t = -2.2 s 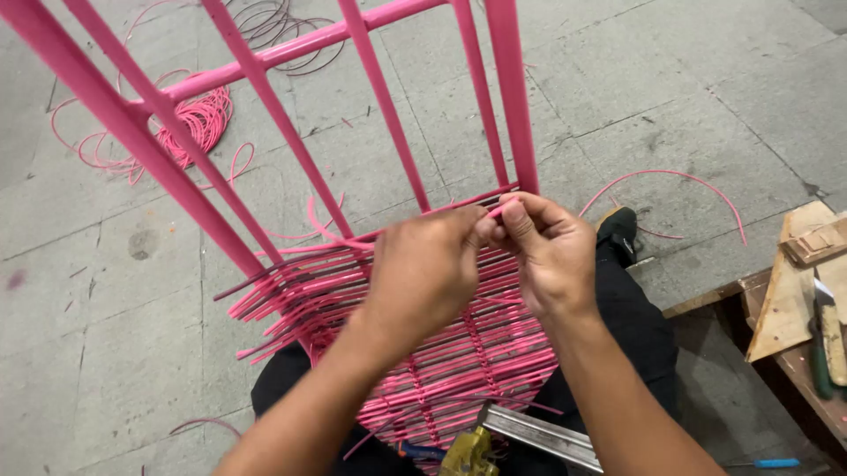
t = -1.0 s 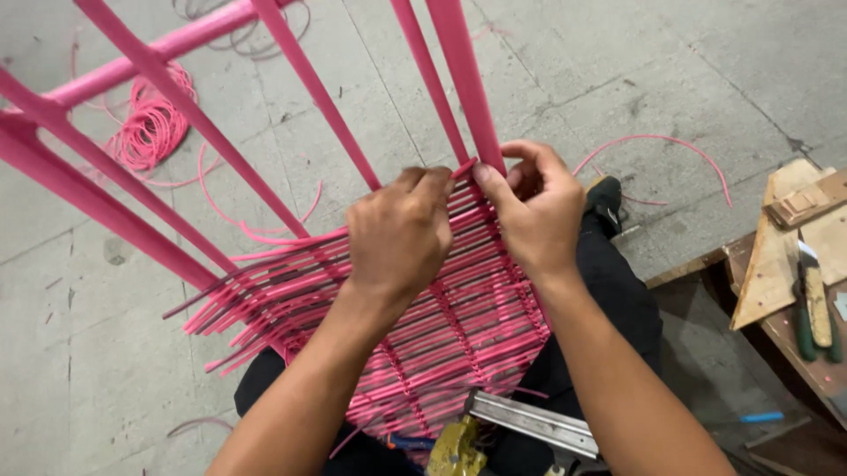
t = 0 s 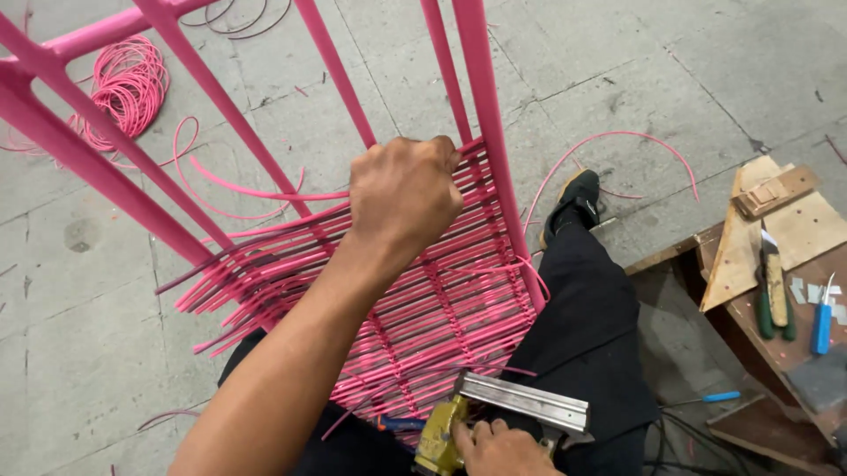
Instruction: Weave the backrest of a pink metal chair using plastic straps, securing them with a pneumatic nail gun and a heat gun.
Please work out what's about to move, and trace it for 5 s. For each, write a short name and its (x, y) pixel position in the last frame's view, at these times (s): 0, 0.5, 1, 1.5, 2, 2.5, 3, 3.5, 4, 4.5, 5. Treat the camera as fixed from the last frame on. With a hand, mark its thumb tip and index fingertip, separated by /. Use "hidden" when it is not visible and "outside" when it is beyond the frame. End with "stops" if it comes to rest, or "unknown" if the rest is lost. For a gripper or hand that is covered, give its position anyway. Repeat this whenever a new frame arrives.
pink metal chair with woven backrest: (357, 212) (363, 214) (360, 214) (348, 214) (344, 217) (346, 219) (345, 222) (345, 222) (349, 225) (342, 241) (359, 265)
yellow pneumatic nail gun: (470, 426) (472, 425) (458, 394) (557, 241) (546, 221) (546, 218) (542, 220) (534, 223) (533, 222) (540, 327) (549, 334)
pink plastic strap: (337, 196) (343, 190) (340, 189) (332, 195) (328, 196) (330, 196) (329, 197) (328, 198) (328, 194) (332, 198) (309, 207)
left hand: (449, 160)/(449, 162) (440, 170)/(448, 167) (440, 170)/(447, 167) (440, 171)/(443, 169) (432, 174)/(437, 170) (430, 178)/(437, 173) (432, 178)/(437, 172) (433, 180)/(434, 173) (437, 167)/(442, 163) (454, 163)/(443, 162) (368, 200)/(364, 199)
right hand: (476, 454)/(463, 423) (484, 444)/(470, 406) (496, 447)/(473, 372) (517, 295)/(530, 293) (512, 271)/(522, 287) (515, 269)/(521, 277) (511, 272)/(514, 256) (506, 274)/(519, 240) (502, 271)/(510, 249) (522, 362)/(522, 333) (528, 371)/(537, 343)

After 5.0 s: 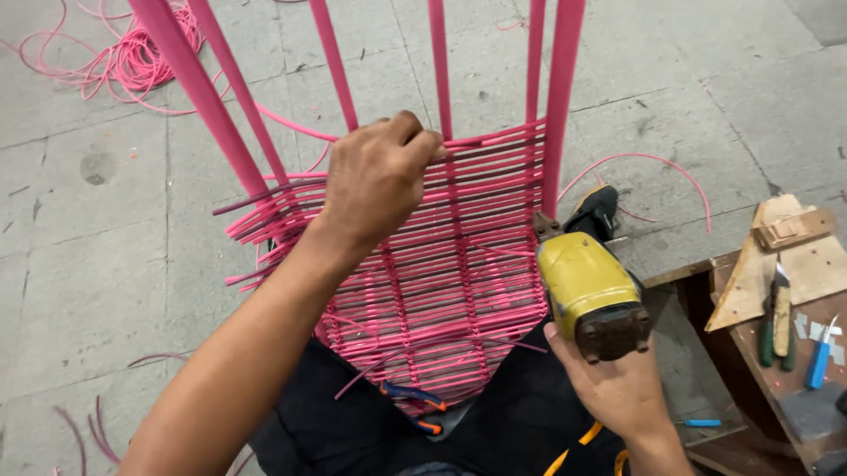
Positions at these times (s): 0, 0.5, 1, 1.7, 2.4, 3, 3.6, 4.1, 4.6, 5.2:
yellow pneumatic nail gun: (585, 287) (546, 299) (522, 293) (516, 239) (513, 224) (513, 222) (515, 223) (460, 346) (487, 400) (496, 408)
pink plastic strap: (384, 145) (374, 150) (365, 153) (347, 149) (345, 148) (346, 149) (351, 148) (356, 164) (362, 170) (411, 171)
left hand: (438, 149)/(433, 149) (416, 151)/(427, 150) (419, 159)/(428, 156) (420, 164)/(425, 162) (416, 171)/(422, 164) (415, 169)/(424, 164) (419, 161)/(427, 160) (423, 155)/(429, 159) (438, 163)/(415, 146) (434, 169)/(415, 160)
right hand: (547, 330)/(559, 307) (516, 347)/(519, 331) (494, 340)/(499, 325) (470, 278)/(486, 257) (466, 267)/(484, 232) (467, 267)/(486, 226) (466, 266)/(481, 241) (484, 389)/(487, 296) (495, 458)/(485, 394) (473, 187)/(487, 155)

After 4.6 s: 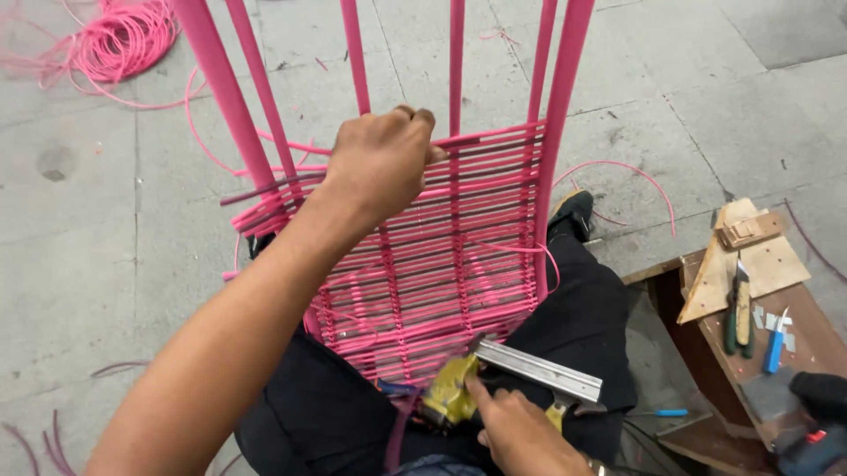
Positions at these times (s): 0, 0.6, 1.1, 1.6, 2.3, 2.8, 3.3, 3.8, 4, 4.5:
pink metal chair with woven backrest: (417, 205) (431, 197) (434, 187) (424, 198) (426, 187) stops
pink plastic strap: (384, 148) (413, 152) (420, 147) (393, 142) stops
dark purple plastic strap: hidden hidden (505, 185) (514, 165) (541, 272) (571, 290) (570, 271) (379, 159) (377, 162) (358, 133)
dark purple plastic strap: hidden (404, 411) (404, 411) (404, 411) (409, 416) (295, 315) (452, 126) (410, 144) (411, 145) (392, 115)
left hand: (441, 152)/(418, 136) (438, 157)/(419, 149) (410, 181)/(418, 147) (402, 285)/(415, 269) (400, 437)/(413, 423) (304, 309)/(319, 315) (497, 114)/(499, 101) (505, 143)/(506, 133) (502, 148)/(510, 135) (490, 124)/(496, 123)
right hand: (487, 442)/(476, 382) (476, 174)/(489, 145) (532, 174)/(544, 164) (536, 163)/(549, 159) (575, 277)/(569, 276) (595, 300)/(590, 300) (598, 278)/(590, 271) (524, 158)/(524, 148) (523, 143)/(527, 137) (579, 131)/(569, 133)

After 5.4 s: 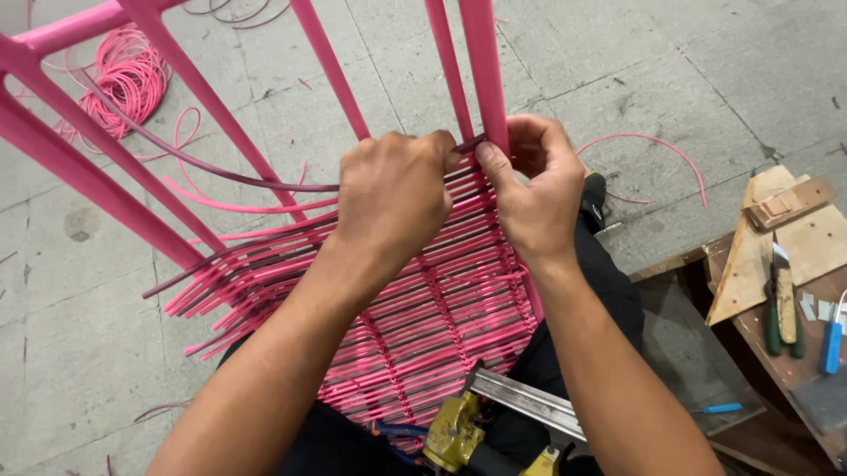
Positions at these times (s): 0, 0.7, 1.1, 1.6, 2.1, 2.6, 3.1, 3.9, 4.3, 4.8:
pink metal chair with woven backrest: (357, 218) (358, 215) (365, 219) (356, 222) (353, 221) (344, 221) (342, 226) (345, 225) (344, 229) (340, 259)
yellow pneumatic nail gun: (483, 427) (483, 427) (469, 428) (482, 418) (567, 276) (595, 215) (599, 217) (583, 214) (561, 286) (507, 422)
dark purple plastic strap: (285, 186) (320, 189) (327, 194) (322, 187) (319, 187) (312, 192) (311, 193) (317, 191) (319, 189) (267, 277)
dark purple plastic strap: (285, 186) (323, 190) (326, 198) (303, 199) (298, 194) (287, 195) (285, 197) (291, 201) (290, 206) (222, 318)
left hand: (446, 159)/(445, 159) (449, 148)/(449, 153) (438, 163)/(455, 156) (441, 160)/(451, 152) (432, 165)/(445, 172) (434, 165)/(442, 163) (437, 158)/(439, 166) (433, 151)/(443, 162) (436, 162)/(444, 159) (465, 304)/(473, 283)
right hand: (483, 143)/(501, 123) (493, 154)/(507, 134) (484, 431)/(485, 402) outside/(481, 401) (524, 346)/(532, 314) (526, 273)/(538, 285) (525, 276)/(536, 286) (517, 279)/(529, 282) (536, 354)/(539, 330) outside/(495, 418)

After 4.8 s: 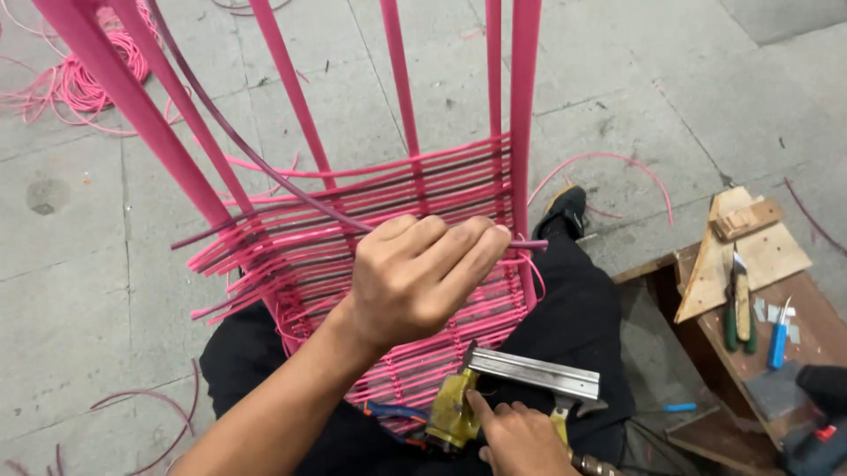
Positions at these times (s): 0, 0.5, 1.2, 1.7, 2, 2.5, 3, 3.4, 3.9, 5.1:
pink metal chair with woven backrest: (384, 198) (384, 198) (367, 184) (366, 188) (367, 192) (373, 195) (374, 199) (374, 199) (376, 200) (384, 205)
yellow pneumatic nail gun: (483, 399) (453, 386) stops
dark purple plastic strap: (318, 205) (349, 162) (284, 154) (285, 161) (286, 163) (276, 171) (287, 158) (289, 160) (289, 163) (299, 174)
dark purple plastic strap: (318, 205) (349, 162) (284, 154) (285, 161) (286, 163) (276, 171) (287, 158) (289, 160) (289, 163) (299, 174)
left hand: (487, 246)/(499, 224) (502, 199)/(492, 189) (386, 149)/(394, 135) (368, 158)/(393, 135) (370, 155)/(390, 132) (357, 150)/(383, 136) (382, 154)/(386, 141) (369, 158)/(393, 143) (371, 159)/(394, 140) (377, 164)/(392, 150)
right hand: (488, 461)/(475, 392) (546, 259)/(549, 234) (426, 145)/(420, 129) (422, 142)/(416, 136) (422, 143)/(412, 127) (423, 143)/(411, 132) (424, 147)/(409, 135) (425, 144)/(410, 140) (421, 146)/(409, 142) (428, 137)/(419, 144)

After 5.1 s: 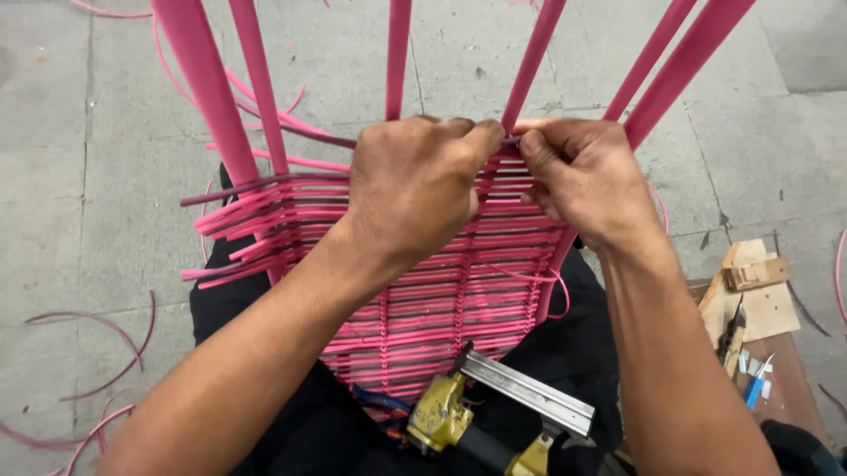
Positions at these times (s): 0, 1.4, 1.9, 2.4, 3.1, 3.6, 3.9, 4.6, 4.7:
pink metal chair with woven backrest: (437, 198) (418, 190) stops
blue and orange cutting pliers: (384, 406) hidden (351, 359) (320, 450) (335, 460) (346, 383) (342, 371) (369, 425) (369, 425)
dark purple plastic strap: (352, 144) outside (73, 448) (119, 452) (139, 463) (79, 417) (174, 340) (420, 143) (426, 140)
dark purple plastic strap: (352, 144) outside (73, 448) (119, 452) (139, 463) (79, 417) (174, 340) (420, 143) (426, 140)
left hand: (459, 157)/(482, 144) (154, 457)/(147, 430) (180, 363)/(184, 347) (263, 394)/(264, 378) (274, 429)/(282, 403) (201, 368)/(203, 356) unknown
right hand: (521, 134)/(503, 138) (380, 373)/(367, 349) (354, 365)/(345, 324) (340, 450)/(318, 422) (377, 426)/(334, 445) (345, 359)/(340, 370) (344, 374)/(340, 341) (400, 395)/(393, 350) (420, 391)/(412, 350)

